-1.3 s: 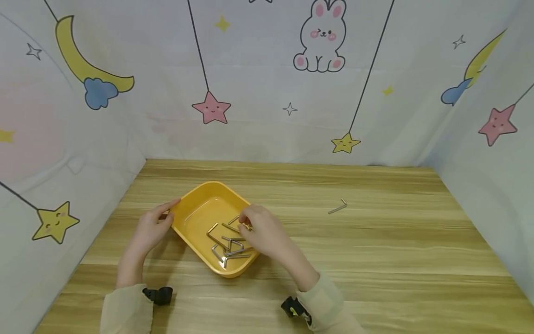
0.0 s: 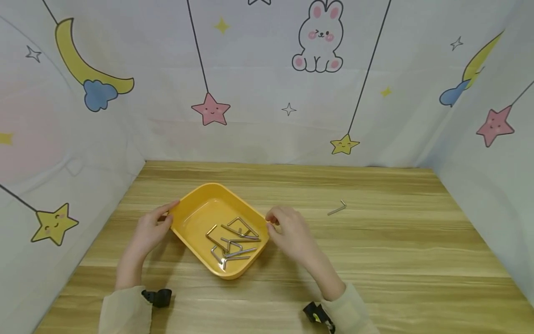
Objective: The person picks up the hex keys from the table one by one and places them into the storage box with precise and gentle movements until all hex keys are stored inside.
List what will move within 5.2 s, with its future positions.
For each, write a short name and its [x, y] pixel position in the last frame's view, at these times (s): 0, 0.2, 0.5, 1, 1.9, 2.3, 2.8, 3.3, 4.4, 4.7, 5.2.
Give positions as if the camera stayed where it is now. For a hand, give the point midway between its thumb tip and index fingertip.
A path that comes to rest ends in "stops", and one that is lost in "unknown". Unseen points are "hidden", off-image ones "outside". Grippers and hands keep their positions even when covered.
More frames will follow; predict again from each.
silver L-shaped hex key: [337, 210] [337, 210] [337, 210] [337, 210] hidden hidden hidden hidden hidden hidden [317, 207]
right hand: [262, 223] [270, 219] [280, 215] [294, 213] [323, 215] [327, 214] [329, 211] [327, 210] [324, 207] [320, 208] [315, 207]

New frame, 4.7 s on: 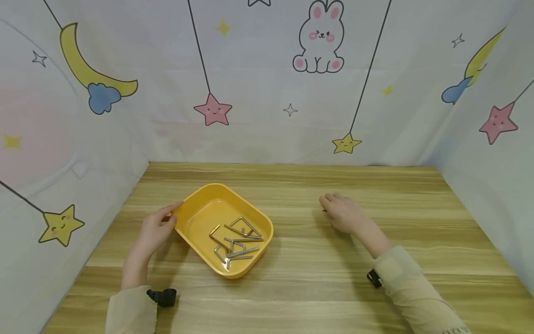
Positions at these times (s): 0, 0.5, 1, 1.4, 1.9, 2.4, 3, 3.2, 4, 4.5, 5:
silver L-shaped hex key: hidden [315, 210] [302, 212] [292, 215] [278, 220] [265, 227] [248, 227] [243, 224] hidden hidden [212, 231]
right hand: [320, 210] [315, 209] [304, 213] [293, 215] [280, 220] [263, 227] [249, 227] [242, 224] [229, 220] [225, 222] unknown

